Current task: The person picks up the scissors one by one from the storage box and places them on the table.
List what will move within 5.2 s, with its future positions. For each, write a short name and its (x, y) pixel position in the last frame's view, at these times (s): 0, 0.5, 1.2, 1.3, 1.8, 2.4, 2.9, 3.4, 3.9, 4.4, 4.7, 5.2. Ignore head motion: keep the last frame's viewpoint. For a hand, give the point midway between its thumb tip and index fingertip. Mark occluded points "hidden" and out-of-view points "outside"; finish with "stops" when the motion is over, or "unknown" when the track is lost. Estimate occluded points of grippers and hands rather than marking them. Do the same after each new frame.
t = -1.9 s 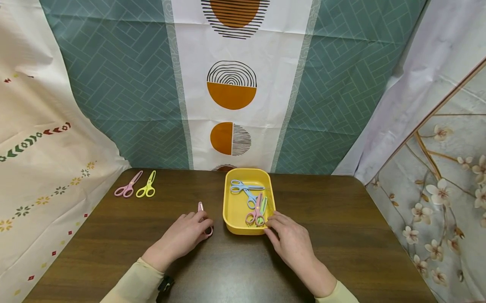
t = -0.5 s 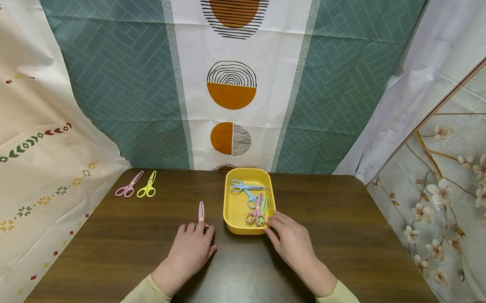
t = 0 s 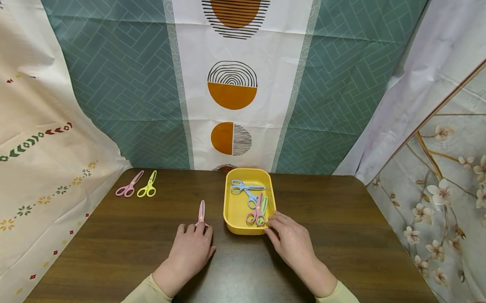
pink scissors: (201, 217) (201, 216) (198, 211) (196, 209) (193, 204) (189, 198) (184, 193) (180, 188) (178, 185) (174, 183) (173, 182) (170, 183)
left hand: (209, 240) (208, 239) (205, 232) (204, 231) (200, 223) (196, 216) (192, 211) (188, 206) (184, 201) (181, 198) stops

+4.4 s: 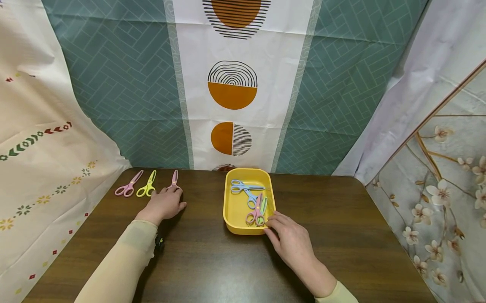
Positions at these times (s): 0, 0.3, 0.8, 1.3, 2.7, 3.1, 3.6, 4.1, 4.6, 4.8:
left hand: (181, 198) (180, 198) (177, 198) (175, 198) (171, 199) (174, 194) (179, 193) (190, 196) (199, 201) unknown

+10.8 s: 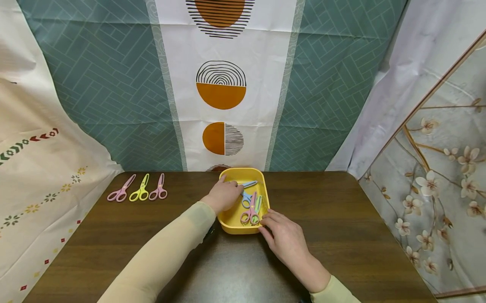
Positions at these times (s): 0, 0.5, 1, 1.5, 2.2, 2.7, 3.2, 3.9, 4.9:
light blue scissors: (243, 187) (243, 187) (244, 187) (246, 187) (247, 188) (247, 191) (246, 191) (240, 188) (223, 193)
left hand: (237, 192) (236, 192) (237, 192) (239, 193) (242, 194) (244, 195) (245, 194) (238, 194) (221, 201)

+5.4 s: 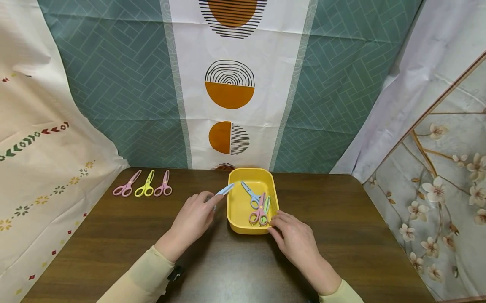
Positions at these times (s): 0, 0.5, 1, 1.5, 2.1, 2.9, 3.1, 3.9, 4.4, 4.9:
light blue scissors: (217, 196) (208, 200) (204, 206) (203, 209) (200, 211) stops
left hand: (215, 203) (206, 208) (201, 214) (198, 218) (196, 221) (200, 225) (200, 226) (201, 236) stops

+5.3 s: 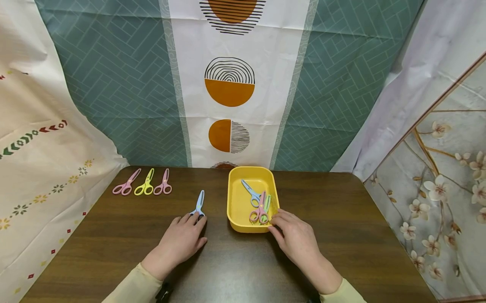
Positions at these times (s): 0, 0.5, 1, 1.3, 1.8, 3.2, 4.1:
light blue scissors: (198, 207) (198, 202) (197, 196) (197, 193) (197, 188) (186, 181) (180, 181)
left hand: (203, 230) (203, 223) (203, 216) (203, 210) (203, 204) (193, 196) (188, 197)

